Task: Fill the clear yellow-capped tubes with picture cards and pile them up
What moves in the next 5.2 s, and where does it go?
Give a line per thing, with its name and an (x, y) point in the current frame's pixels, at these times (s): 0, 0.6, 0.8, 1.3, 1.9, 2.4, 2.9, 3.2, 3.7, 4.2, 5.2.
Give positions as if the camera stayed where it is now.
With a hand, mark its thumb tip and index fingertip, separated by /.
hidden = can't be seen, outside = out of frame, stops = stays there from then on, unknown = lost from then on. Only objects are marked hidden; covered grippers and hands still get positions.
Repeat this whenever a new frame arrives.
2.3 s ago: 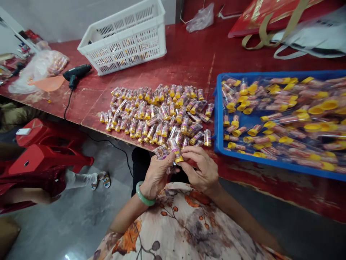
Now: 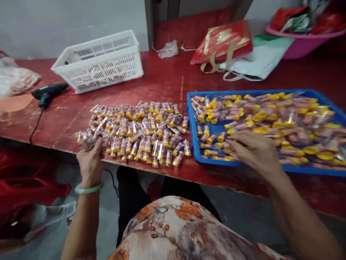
stack of picture cards: (84, 137) (145, 172) (150, 174) (154, 179) (146, 169) (144, 172) (142, 175) (142, 175) (149, 178) (147, 177) hidden
clear yellow-capped tube: hidden (223, 133) (207, 174) (177, 180) (181, 176) (178, 179) (170, 180) (159, 176) (161, 170) (159, 170) hidden
left hand: (106, 139)/(105, 143) (154, 166)/(153, 164) (159, 167)/(157, 165) (165, 177)/(165, 176) (159, 168)/(151, 174) (155, 166)/(150, 174) (153, 168)/(151, 180) (154, 169)/(151, 180) (164, 177)/(159, 182) (162, 176)/(156, 184) unknown
right hand: (222, 142)/(219, 143) (216, 134)/(217, 129) (209, 157)/(201, 158) (167, 169)/(170, 173) (176, 166)/(176, 166) (181, 182)/(181, 177) (169, 188)/(175, 182) (165, 192)/(163, 181) (169, 178)/(167, 176) (168, 181)/(165, 178) (196, 164)/(193, 164)

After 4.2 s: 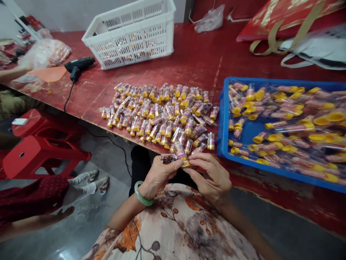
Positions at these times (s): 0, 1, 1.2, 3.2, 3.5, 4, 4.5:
stack of picture cards: (168, 158) hidden hidden (212, 149) (188, 136) (186, 134) (182, 138)
clear yellow-capped tube: hidden hidden hidden (261, 178) (220, 163) (208, 156) (206, 160)
right hand: (190, 167)/(189, 163) (226, 157)/(225, 156) (271, 135)/(256, 136) (244, 176)/(239, 161) (220, 168)/(220, 157) (211, 163)/(210, 153) (210, 168)/(204, 160)

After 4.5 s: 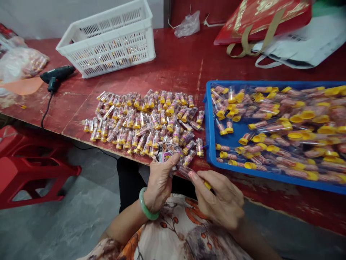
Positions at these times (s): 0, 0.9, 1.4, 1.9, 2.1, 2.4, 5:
stack of picture cards: (168, 153) (166, 155) (164, 158) (165, 162) (165, 163) (165, 162) (144, 157)
clear yellow-capped tube: (194, 176) (186, 170) (178, 168) (177, 163) (177, 163) (177, 164) hidden
left hand: (180, 152)/(175, 148) (177, 158)/(172, 147) (175, 162)/(172, 152) (179, 168)/(175, 157) (179, 167)/(176, 157) (179, 168)/(176, 160) (151, 156)/(149, 151)
right hand: (199, 184)/(191, 178) (184, 178)/(186, 172) (187, 178)/(180, 170) (186, 173)/(183, 170) (185, 173)/(182, 171) (185, 173)/(181, 172) (207, 158)/(203, 161)

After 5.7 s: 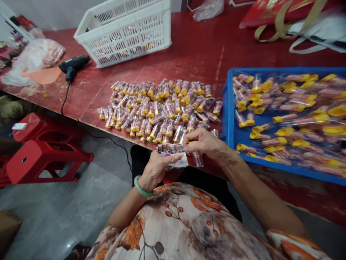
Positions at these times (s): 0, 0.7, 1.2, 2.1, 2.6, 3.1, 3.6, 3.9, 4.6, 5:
stack of picture cards: (171, 153) (160, 151) (150, 156) (144, 161) (144, 160) (144, 162) (156, 170) (155, 171) (147, 172) (134, 169)
clear yellow-capped tube: (197, 156) (196, 159) (187, 167) (172, 172) (173, 167) (174, 170) (177, 187) (177, 185) (178, 180) (178, 177)
left hand: (183, 156)/(178, 148) (173, 151)/(169, 143) (163, 153)/(159, 147) (155, 156)/(155, 150) (156, 155)/(156, 155) (154, 156)/(156, 155) (168, 168)/(166, 167) (169, 177)/(167, 166) (156, 172)/(157, 168) (145, 164)/(146, 169)
right hand: (185, 149)/(187, 151) (196, 161)/(195, 155) (189, 169)/(188, 163) (173, 177)/(174, 176) (175, 171)/(179, 166) (176, 174)/(178, 169) (169, 174)/(168, 172) unknown

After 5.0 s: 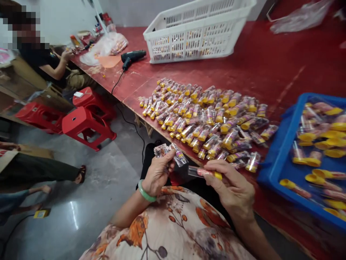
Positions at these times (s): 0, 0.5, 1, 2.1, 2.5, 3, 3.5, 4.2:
stack of picture cards: (163, 151) (164, 153) (165, 155) (174, 161) (176, 161) (177, 153) (154, 92) (165, 83)
clear yellow-capped tube: (205, 173) (192, 171) (182, 164) (187, 163) (190, 162) (191, 155) (161, 97) hidden
left hand: (176, 150)/(172, 156) (176, 152)/(175, 158) (179, 158)/(176, 162) (190, 168)/(185, 167) (193, 168)/(188, 170) (193, 157)/(187, 163) (168, 101)/(159, 103) (170, 90)/(163, 90)
right hand: (205, 174)/(205, 170) (191, 174)/(196, 170) (186, 177)/(186, 167) (194, 174)/(190, 171) (197, 173)/(193, 171) (200, 171)/(200, 165) (245, 188)/(243, 188) (261, 185)/(252, 182)

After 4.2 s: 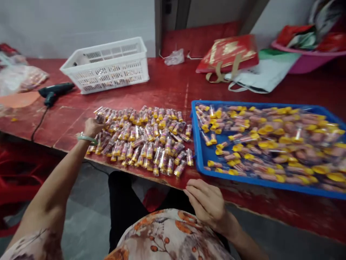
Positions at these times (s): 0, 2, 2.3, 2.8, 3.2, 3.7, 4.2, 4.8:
stack of picture cards: (99, 119) (90, 232) (81, 217) (80, 219) (78, 217) (84, 215) (88, 216) (90, 214)
clear yellow-capped tube: hidden hidden (121, 212) (129, 207) (122, 211) (124, 213) (119, 214) (117, 214)
left hand: (107, 123)/(100, 126) (99, 231)/(106, 217) (90, 207)/(95, 205) (87, 206)/(91, 205) (90, 203)/(95, 205) (91, 201)/(100, 204) (97, 202)/(105, 204) (97, 203)/(106, 205)

